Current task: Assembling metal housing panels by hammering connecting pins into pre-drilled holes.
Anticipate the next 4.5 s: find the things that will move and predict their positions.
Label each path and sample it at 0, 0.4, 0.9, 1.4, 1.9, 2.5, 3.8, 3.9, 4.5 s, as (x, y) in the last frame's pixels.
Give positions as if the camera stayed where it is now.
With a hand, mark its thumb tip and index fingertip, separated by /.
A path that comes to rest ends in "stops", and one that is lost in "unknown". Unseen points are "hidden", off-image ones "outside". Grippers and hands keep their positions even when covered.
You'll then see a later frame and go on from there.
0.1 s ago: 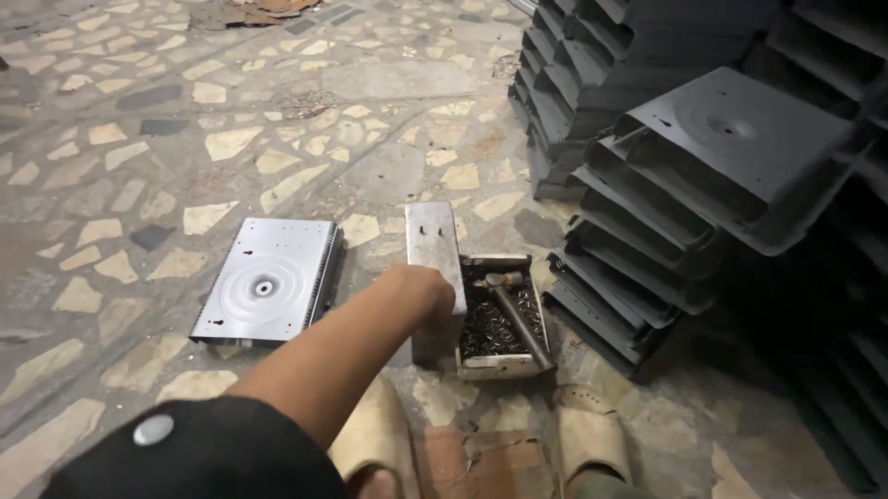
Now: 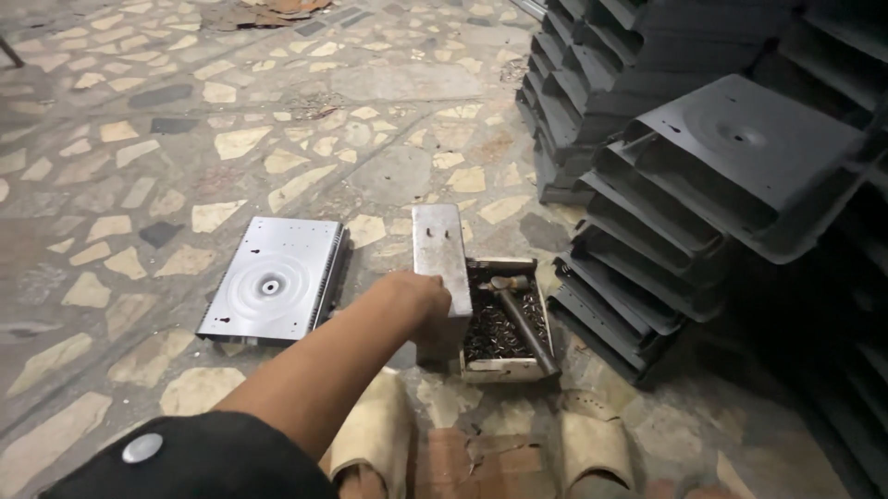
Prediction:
grey metal housing panel: (746, 144) (746, 144) (746, 144) (746, 144) (746, 144) (746, 144) (751, 122) (741, 111) (521, 196)
small metal pin: (429, 233) (429, 233) (429, 233) (429, 233) (432, 232) (430, 232) (432, 212) (432, 212) hidden
small metal pin: (447, 234) (447, 234) (447, 234) (447, 234) (443, 232) (447, 231) (452, 211) (452, 211) hidden
left hand: (424, 339)/(427, 315) (419, 322)/(440, 287) (419, 315)/(440, 286) (415, 240)/(406, 221) (428, 231)/(428, 227) (428, 234)/(428, 230) (430, 196)/(413, 170) (426, 182)/(411, 155) (452, 171)/(436, 115)
right hand: outside (572, 307)/(576, 283) (472, 245)/(473, 237) (453, 239)/(456, 228) (446, 233)/(448, 228) (453, 236)/(452, 228) (769, 162)/(760, 156) (768, 157)/(760, 148) (574, 51)/(572, 64)

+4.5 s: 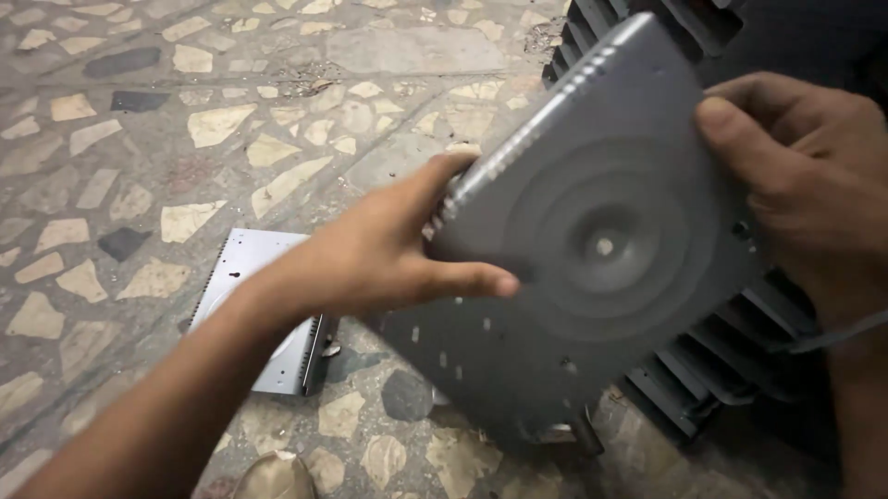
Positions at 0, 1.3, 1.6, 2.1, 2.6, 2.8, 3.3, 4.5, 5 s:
grey metal housing panel: (576, 263) (478, 256) stops
left hand: (504, 292)/(476, 173) (433, 258)/(421, 266) (433, 258)/(427, 268) (432, 258)/(426, 269) (432, 259)/(408, 272) (430, 259)/(418, 273) (430, 260)/(422, 275) (431, 263)/(431, 273) (433, 266)/(431, 279)
right hand: (714, 100)/(695, 112) (542, 280)/(552, 300) (544, 279)/(548, 296) (541, 280)/(544, 299) (541, 279)/(546, 299) (538, 279)/(546, 298) (539, 281)/(548, 298) (537, 289)/(550, 307) (577, 292)/(567, 313)

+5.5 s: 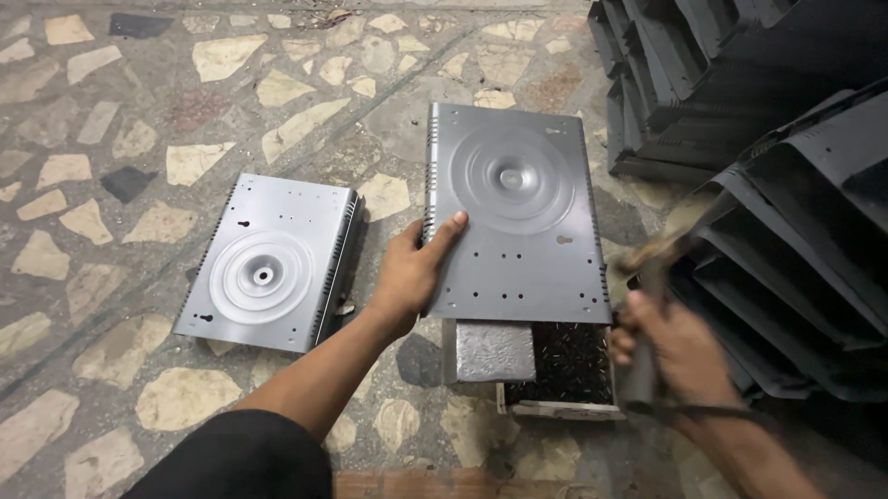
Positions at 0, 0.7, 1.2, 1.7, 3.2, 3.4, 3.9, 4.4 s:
ball-peen hammer: (647, 319) (767, 196) (820, 178) (665, 237) (557, 286) (668, 350) (571, 340) (631, 382)
grey metal housing panel: (513, 213) (518, 219) (516, 215) (515, 215) (517, 210) (499, 216) (443, 203) (438, 184)
left hand: (458, 216)/(454, 235) (460, 220)/(453, 238) (460, 217)/(452, 235) (460, 216)/(449, 234) (451, 207)/(450, 238) (429, 199)/(432, 230) (396, 214)/(409, 236) (396, 196)/(386, 212)
right hand: (640, 296)/(635, 319) (675, 310)/(679, 317) (622, 330)/(615, 343) (635, 303)/(640, 311) (553, 342)/(568, 350) (622, 400)/(640, 385) (565, 365)/(567, 333) (538, 320)/(534, 310)

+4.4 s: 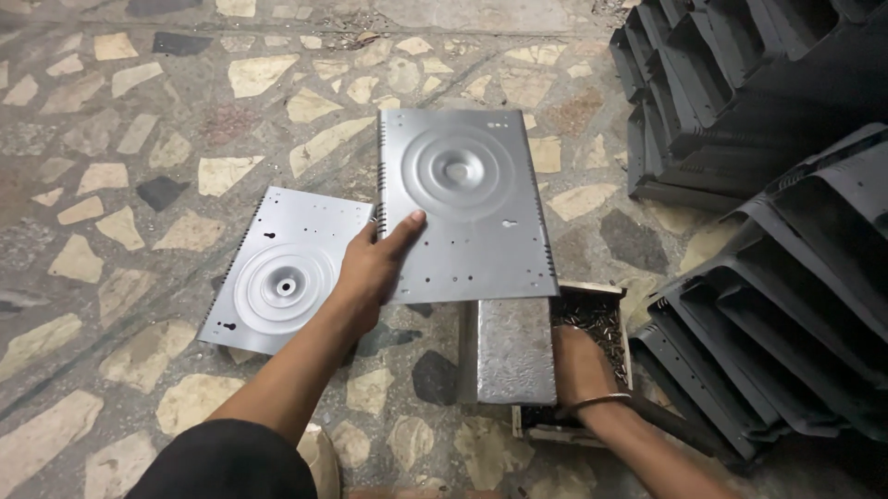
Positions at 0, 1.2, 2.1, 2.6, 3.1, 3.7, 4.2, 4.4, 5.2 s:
ball-peen hammer: (652, 413) hidden hidden (594, 384) (699, 302) (661, 332) (630, 357) (618, 366) (597, 363)
grey metal housing panel: (462, 205) (467, 208) (467, 211) (468, 215) (464, 211) (468, 215) (467, 215) (469, 218) (293, 118)
left hand: (420, 216)/(408, 230) (419, 221)/(413, 234) (422, 225)/(409, 233) (425, 229)/(411, 234) (422, 227)/(408, 235) (426, 231)/(416, 235) (423, 232)/(417, 233) (425, 233)/(415, 236) (373, 165)/(329, 115)
right hand: (556, 344)/(552, 333) (573, 295)/(558, 294) (562, 304)/(556, 295) (589, 389)/(612, 368) (677, 311)/(665, 325) (633, 396)/(652, 385) (757, 379)/(757, 394) (625, 414)/(636, 402) (572, 390)/(574, 371)

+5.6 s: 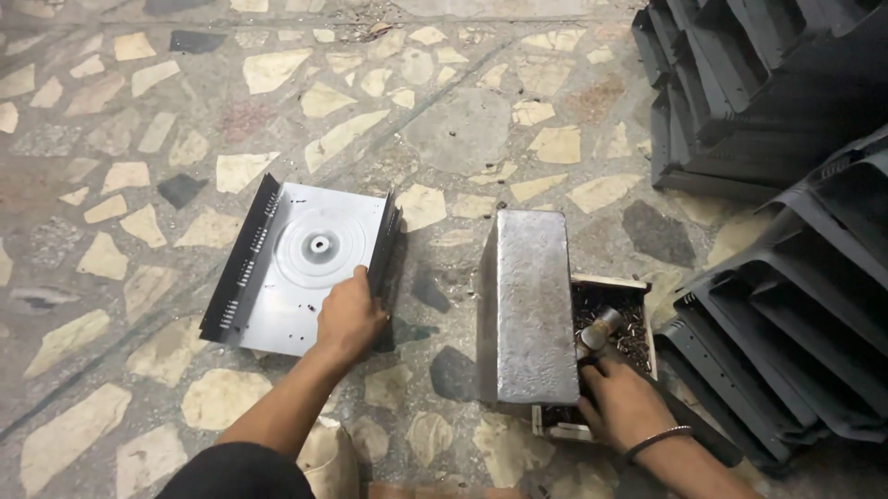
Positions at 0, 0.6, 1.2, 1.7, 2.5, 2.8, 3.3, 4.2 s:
ball-peen hammer: (627, 371) (653, 384) stops
grey metal housing panel: (874, 187) (874, 187) (874, 187) (874, 187) (874, 187) (874, 187) outside (584, 231)
small metal pin: hidden hidden (568, 308) (525, 282) (523, 296) hidden hidden hidden
small metal pin: hidden hidden (575, 294) (538, 282) (549, 297) (546, 298) hidden hidden
left hand: (375, 303)/(363, 283) (375, 302)/(358, 282) (566, 327)/(569, 298) (513, 301)/(513, 290) (516, 304)/(515, 295) (519, 309)/(512, 277) (578, 277)/(557, 225) (512, 222)/(494, 215)
right hand: (582, 400)/(583, 376) (583, 398)/(581, 387) (585, 305)/(581, 291) (556, 299)/(542, 269) (554, 304)/(555, 252) (622, 281)/(620, 255) outside (638, 242)/(634, 240)

